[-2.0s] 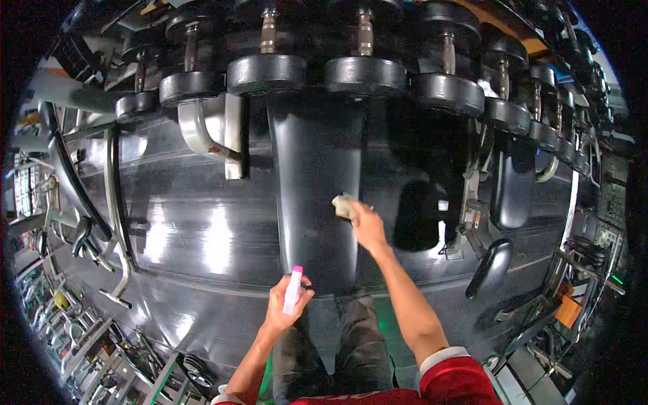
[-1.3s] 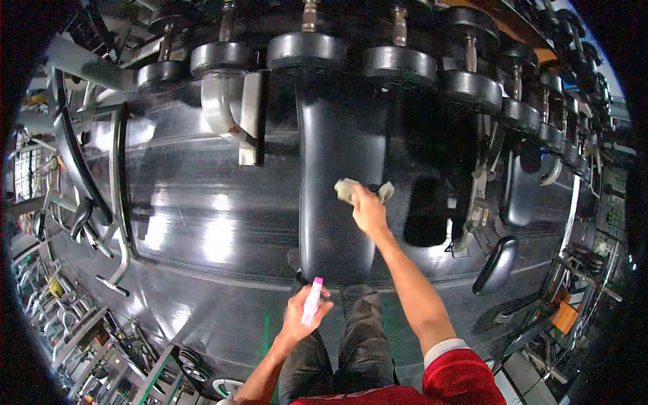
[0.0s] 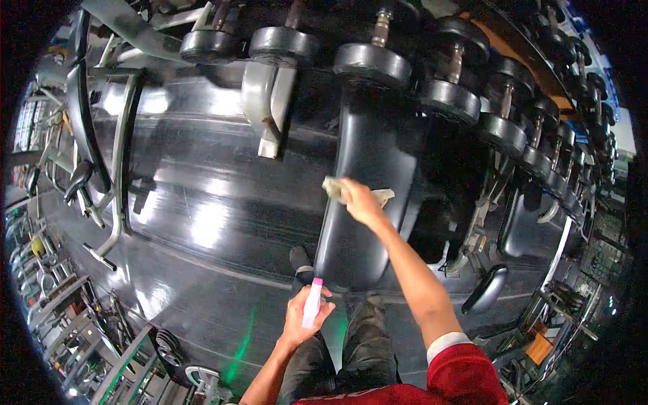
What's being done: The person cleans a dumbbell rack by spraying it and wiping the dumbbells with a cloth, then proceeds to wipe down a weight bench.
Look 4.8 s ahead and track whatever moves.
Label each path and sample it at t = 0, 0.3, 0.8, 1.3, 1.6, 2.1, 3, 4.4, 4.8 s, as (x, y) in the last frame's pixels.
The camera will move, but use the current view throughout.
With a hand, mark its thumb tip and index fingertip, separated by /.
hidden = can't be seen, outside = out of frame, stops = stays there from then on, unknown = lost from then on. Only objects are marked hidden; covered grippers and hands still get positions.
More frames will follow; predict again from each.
spray bottle with pink and white nozzle: (313, 304) (307, 307) (302, 309) (305, 311) (309, 314) (320, 314) (353, 307) (357, 312) (323, 325)
beige cleaning cloth: (349, 192) (342, 174) (339, 156) (348, 195) (351, 210) (361, 186) (379, 228) (400, 228) (395, 190)
left hand: (332, 304)/(327, 293) (324, 305)/(318, 295) (321, 308)/(315, 297) (324, 311)/(318, 301) (328, 314)/(322, 303) (339, 313)/(334, 303) (371, 307)/(368, 298) (370, 311)/(368, 303) (339, 325)/(336, 316)
right hand: (346, 192)/(342, 182) (334, 178)/(328, 170) (341, 171)/(333, 158) (355, 213)/(346, 194) (360, 226)/(351, 209) (366, 208)/(362, 189) (389, 233)/(387, 220) (395, 234)/(404, 224) (390, 208)/(397, 193)

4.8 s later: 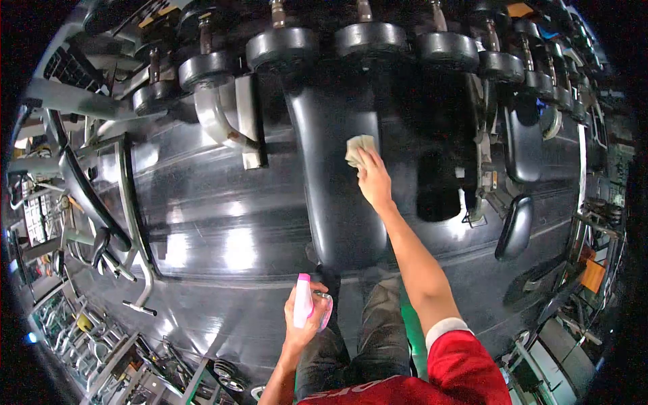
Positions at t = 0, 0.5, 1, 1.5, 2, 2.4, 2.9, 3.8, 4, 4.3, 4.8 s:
spray bottle with pink and white nozzle: (308, 304) (285, 321) (285, 322) (279, 323) (276, 324) (265, 328) (284, 328) (326, 318) (328, 315) (331, 311) (325, 308)
beige cleaning cloth: (359, 151) (348, 198) (322, 211) (307, 195) (293, 178) (317, 249) (349, 270) (360, 274) (381, 265) (393, 199) (389, 202)
left hand: (325, 300)/(320, 292) (304, 322)/(298, 312) (303, 323)/(297, 314) (295, 323)/(287, 312) (290, 323)/(282, 312) (280, 326)/(271, 316) (300, 327)/(293, 317) (344, 318)/(338, 308) (347, 316)/(342, 306) (346, 310)/(343, 301) (343, 309)/(338, 299)
right hand: (363, 170)/(363, 153) (353, 201)/(353, 186) (333, 219)/(320, 208) (315, 205)/(305, 202) (300, 190)/(298, 191) (317, 264)/(318, 260) (358, 285)/(352, 277) (367, 263)/(364, 266) (386, 256)/(385, 257) (394, 201)/(399, 192) (390, 216)/(390, 202)

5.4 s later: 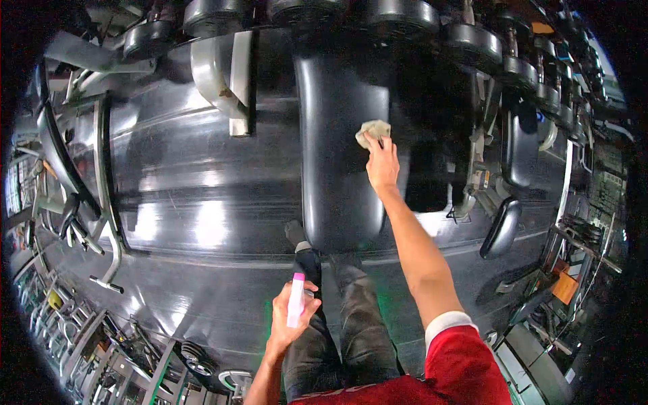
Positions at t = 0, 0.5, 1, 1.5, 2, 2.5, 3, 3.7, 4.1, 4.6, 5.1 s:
spray bottle with pink and white nozzle: (297, 301) (297, 300) (297, 305) (287, 308) (290, 313) (288, 315) (287, 313) (286, 308) (289, 307) (284, 307) (286, 317)
beige cleaning cloth: (373, 134) (368, 236) (364, 202) (371, 155) (306, 189) (300, 194) (315, 192) (359, 191) (314, 207) (319, 217) (322, 232)
left hand: (317, 301)/(310, 294) (318, 300)/(312, 290) (316, 304)/(310, 295) (308, 307)/(300, 296) (311, 312)/(304, 301) (310, 313)/(302, 302) (308, 314)/(301, 302) (307, 309)/(299, 298) (308, 308)/(301, 296) (305, 310)/(300, 299) (307, 320)/(301, 308)
right hand: (374, 155)/(368, 138) (375, 241)/(373, 226) (364, 222)/(359, 203) (367, 169)/(369, 153) (314, 202)/(308, 196) (304, 207)/(296, 203) (320, 208)/(311, 197) (358, 210)/(350, 196) (322, 220)/(311, 215) (331, 228)/(320, 220) (330, 242)/(320, 239)

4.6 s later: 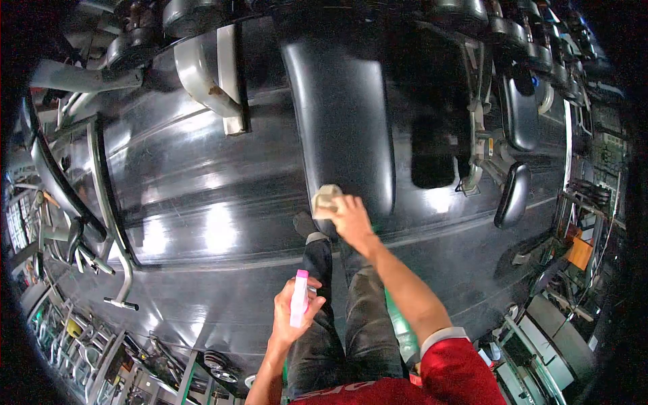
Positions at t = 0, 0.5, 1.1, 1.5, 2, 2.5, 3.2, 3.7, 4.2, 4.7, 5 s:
spray bottle with pink and white nozzle: (300, 299) (303, 309) (317, 337) (327, 358) outside outside (521, 398) (623, 266) hidden hidden hidden
beige cleaning cloth: (326, 201) (331, 217) (339, 226) (342, 268) (415, 338) (486, 379) (544, 316) (624, 231) hidden hidden hidden
left hand: (322, 299)/(315, 287) (325, 309)/(318, 298) (336, 336)/(330, 326) (345, 357)/(340, 350) outside outside (533, 393)/(539, 375) unknown
right hand: (339, 211)/(328, 204) (340, 226)/(329, 224) (346, 234)/(345, 226) (347, 269)/(341, 263) (428, 340)/(420, 327) (499, 382)/(497, 362) (553, 320)/(554, 285) (619, 229)/(618, 195) unknown

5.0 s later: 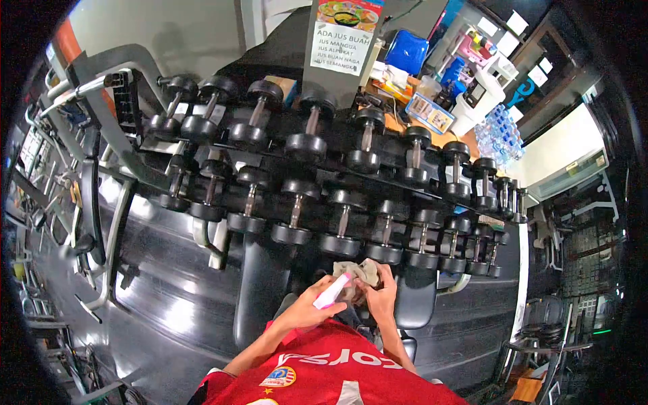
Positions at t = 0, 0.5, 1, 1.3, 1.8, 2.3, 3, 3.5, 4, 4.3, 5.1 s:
spray bottle with pink and white nozzle: (331, 294) (333, 232) (341, 156) (352, 136) (363, 126) (360, 131) (365, 152) (365, 154) stops
beige cleaning cloth: (355, 279) (373, 219) (396, 168) (403, 162) (407, 158) (400, 121) (372, 113) (390, 121) (384, 99) (375, 113) (381, 111)
left hand: (345, 307)/(349, 284) (351, 239)/(354, 219) (355, 159)/(351, 147) (365, 134)/(361, 129) (379, 118)/(373, 119) (377, 123)/(371, 126) (375, 155)/(369, 154) (374, 156)/(367, 155) (368, 155)/(363, 152) stops
right hand: (355, 282)/(368, 261) (386, 222)/(377, 214) (422, 163)/(402, 152) (423, 158)/(409, 148) (424, 155)/(411, 147) (399, 118)/(404, 115) (358, 118)/(350, 112) (390, 123)/(393, 116) (386, 97)/(386, 91) (371, 108)/(367, 109) (377, 128)/(370, 114)

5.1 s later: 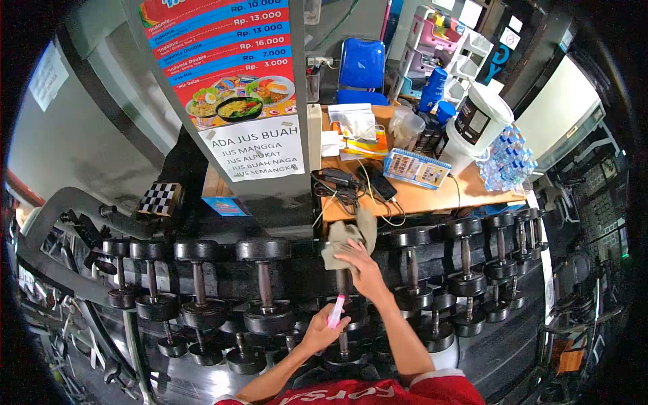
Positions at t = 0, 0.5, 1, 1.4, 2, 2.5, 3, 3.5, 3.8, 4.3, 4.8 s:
spray bottle with pink and white nozzle: (335, 315) (332, 323) (336, 321) (339, 325) (335, 322) (328, 335) (330, 332) (326, 341) (337, 345) stops
beige cleaning cloth: (349, 241) (365, 265) (360, 264) (315, 278) (372, 258) (417, 301) (356, 263) (357, 291) (328, 290) (341, 304) (354, 298)
left hand: (348, 320)/(342, 313) (346, 325)/(338, 308) (348, 324)/(341, 312) (350, 327)/(345, 312) (348, 324)/(342, 313) (345, 326)/(340, 323) (347, 324)/(340, 321) (342, 338)/(336, 335) (349, 348)/(343, 338) stops
right hand: (350, 269)/(334, 258) (360, 276)/(363, 264) (368, 259)/(363, 252) (335, 267)/(329, 269) (399, 260)/(391, 252) (441, 301)/(425, 284) (358, 284)/(353, 266) (359, 288)/(350, 277) (322, 300)/(310, 289) (348, 309)/(334, 300) (361, 306)/(355, 295)

